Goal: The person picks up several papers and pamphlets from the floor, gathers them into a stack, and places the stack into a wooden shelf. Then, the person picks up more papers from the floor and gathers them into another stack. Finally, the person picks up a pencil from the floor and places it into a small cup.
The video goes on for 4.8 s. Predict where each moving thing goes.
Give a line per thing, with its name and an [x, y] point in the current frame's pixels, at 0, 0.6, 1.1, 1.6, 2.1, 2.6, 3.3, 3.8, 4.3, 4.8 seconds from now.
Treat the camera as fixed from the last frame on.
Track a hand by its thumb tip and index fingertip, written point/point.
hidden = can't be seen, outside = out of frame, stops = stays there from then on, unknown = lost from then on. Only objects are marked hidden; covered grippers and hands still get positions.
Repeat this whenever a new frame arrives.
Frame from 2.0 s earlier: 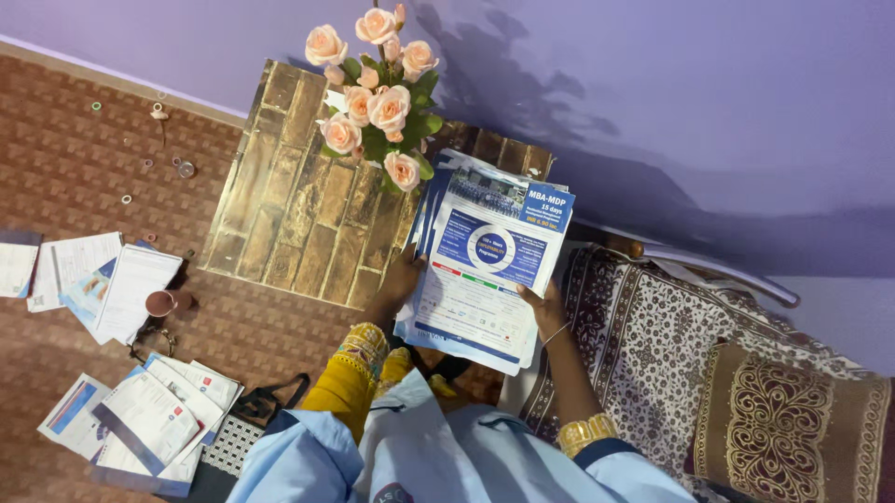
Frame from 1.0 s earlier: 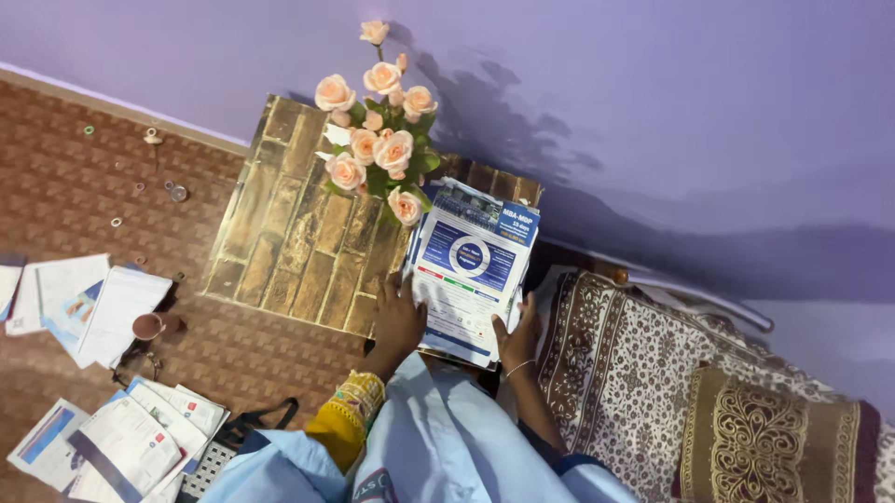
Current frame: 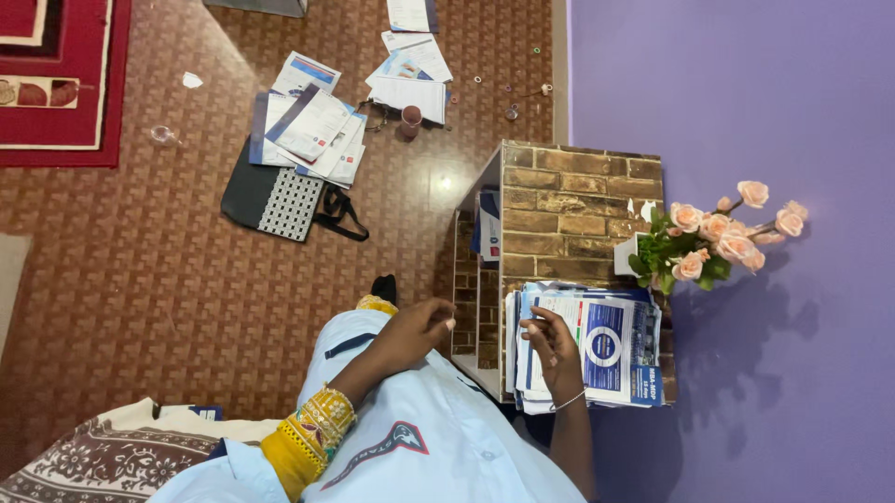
pink cup with broken rim: [410, 122] [410, 122] [410, 122] [410, 122] [410, 122] [410, 122] [410, 122] [402, 130] [416, 105] [420, 0]
left hand: [453, 322]/[452, 306] [405, 197]/[407, 190] [396, 112]/[399, 110] [414, 21]/[413, 23] [398, 9]/[399, 15] [386, 37]/[387, 42] [392, 105]/[377, 103] [406, 102]/[390, 87] [405, 55]/[402, 24] outside
right hand: [532, 326]/[534, 310] [446, 215]/[447, 211] [416, 132]/[417, 130] [434, 28]/[432, 30] outside [405, 55]/[407, 54] [414, 115]/[418, 112] [411, 108]/[412, 112] [429, 81]/[430, 76] outside

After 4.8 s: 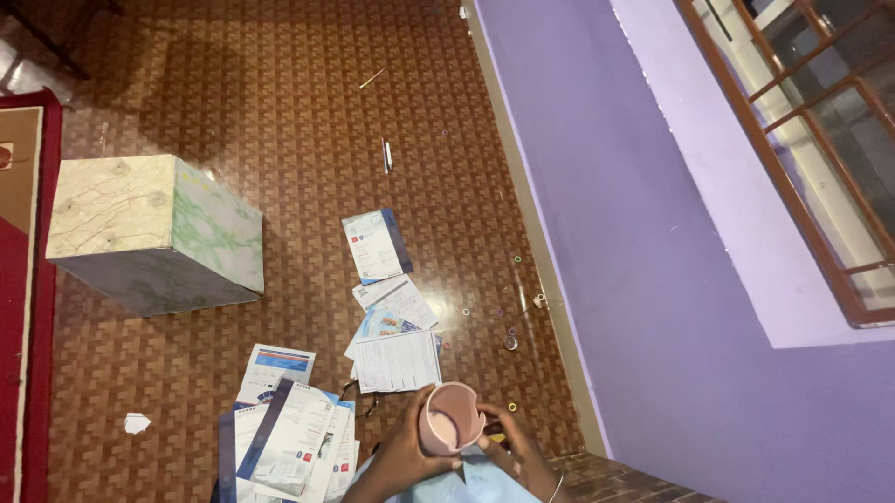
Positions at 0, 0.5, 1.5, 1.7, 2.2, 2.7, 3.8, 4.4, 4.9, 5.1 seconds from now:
pink cup with broken rim: [450, 418] [551, 320] [526, 110] [500, 72] [465, 17] outside [329, 105] [328, 135] [326, 130] [331, 120]
green-capped white marker and purple pencil bunch: [387, 155] [387, 155] [387, 155] [387, 155] [387, 155] [387, 155] [387, 155] [358, 164] [362, 146] [348, 106]
left hand: [461, 466]/[431, 384] [551, 366]/[525, 290] [528, 143]/[502, 103] [503, 101]/[479, 62] [483, 27]/[440, 15] outside [350, 110]/[322, 118] [346, 132]/[326, 150] [343, 128]/[321, 145] [349, 125]/[322, 130]
right hand: [479, 440]/[479, 411] [555, 360]/[562, 308] [531, 142]/[526, 110] [510, 113]/[510, 86] [491, 45]/[473, 34] outside [351, 130]/[355, 131] [348, 153]/[350, 152] [344, 139]/[344, 137] [329, 90]/[332, 90]

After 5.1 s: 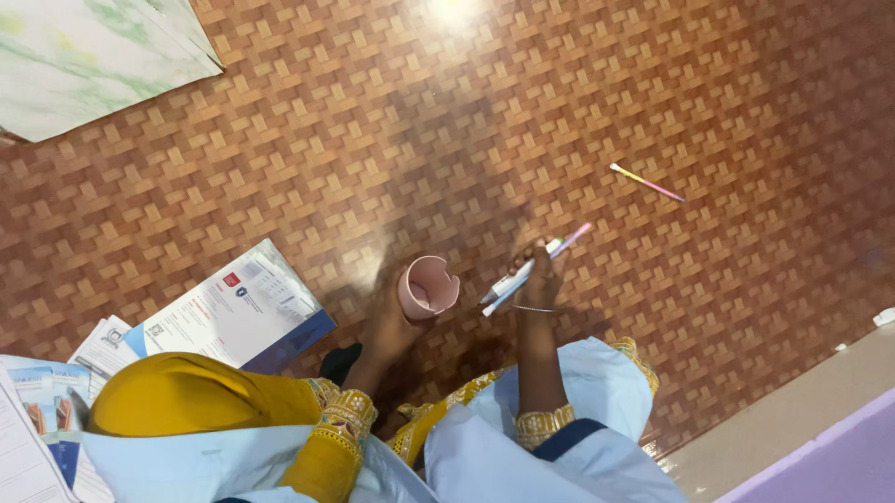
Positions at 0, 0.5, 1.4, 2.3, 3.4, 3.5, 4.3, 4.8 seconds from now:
pink cup with broken rim: [428, 288] [467, 305] [462, 293] [580, 463] outside outside hidden hidden
green-capped white marker and purple pencil bunch: [526, 274] [477, 292] [456, 284] [535, 367] outside outside outside outside
yellow and pink pen: [647, 183] [647, 183] [661, 210] outside hidden hidden hidden hidden
left hand: [437, 319]/[409, 265] [485, 342]/[462, 276] [464, 318]/[449, 260] outside/[575, 412] outside outside unknown
right hand: [539, 242]/[546, 244] [489, 310]/[504, 279] [615, 197]/[626, 183] outside unknown

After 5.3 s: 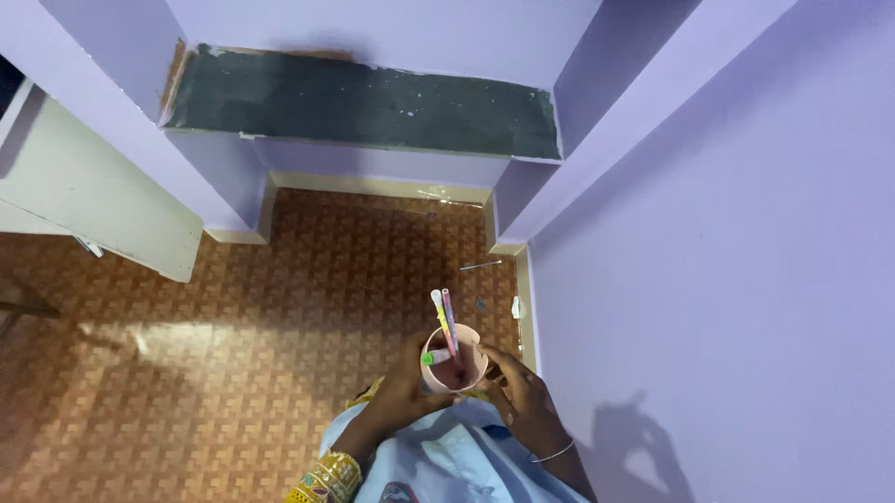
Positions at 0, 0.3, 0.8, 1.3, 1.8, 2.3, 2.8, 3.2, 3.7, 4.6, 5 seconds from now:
pink cup with broken rim: [453, 359] [446, 318] [472, 294] [428, 279] [398, 273] [397, 280] [389, 271] [391, 272] [394, 282] [384, 286] [423, 274]
green-capped white marker and purple pencil bunch: [445, 344] [436, 308] [461, 284] [419, 269] [388, 268] [388, 275] [381, 268] [382, 271] [387, 283] [381, 287] [418, 278]
yellow and pink pen: [446, 328] [433, 292] [456, 271] [416, 262] [382, 264] [382, 272] [375, 264] [376, 266] [378, 276] [365, 277] [402, 262]
light blue pen with white end: [481, 265] [481, 265] [481, 265] [481, 265] [483, 246] [444, 239] [432, 272] [396, 283] [397, 291] [385, 278] [426, 256]
clear pen with blue cap: hidden hidden [373, 199] [373, 199] [373, 199] [373, 199] [373, 199] [373, 199] [408, 190] [379, 281] hidden
left hand: [459, 402]/[438, 330] [460, 353]/[429, 300] [486, 320]/[455, 281] [441, 293]/[414, 270] [411, 273]/[401, 266] [412, 282]/[388, 275] [396, 266]/[389, 263] [403, 274]/[381, 270] [405, 282]/[379, 278] [400, 286]/[371, 286] [444, 286]/[402, 276]
right hand: [481, 377]/[486, 344] [481, 333]/[479, 303] [487, 288]/[475, 272] [459, 263]/[455, 268] [447, 241]/[446, 240] [438, 240]/[434, 234] [408, 263]/[402, 258] [399, 256]/[393, 252] [415, 201]/[409, 195] [387, 284]/[374, 271] [413, 271]/[403, 254]

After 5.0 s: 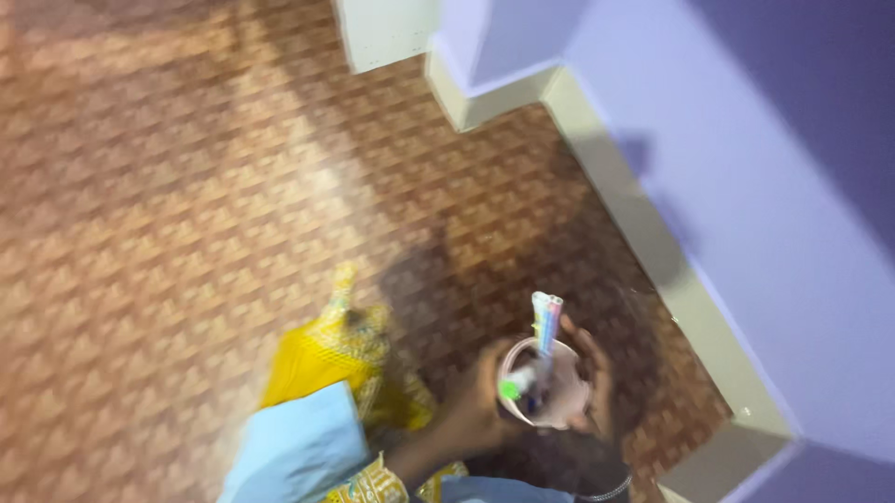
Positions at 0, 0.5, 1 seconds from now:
pink cup with broken rim: [544, 383] [630, 491] outside
green-capped white marker and purple pencil bunch: [529, 372] [617, 494] outside
yellow and pink pen: [540, 328] [632, 434] [631, 491]
light blue pen with white end: [547, 333] [641, 437] [648, 502]
left hand: [545, 430]/[515, 341] outside/[610, 438] outside/[622, 501]
right hand: [541, 364]/[561, 331] [599, 489]/[595, 401] outside/[677, 484]

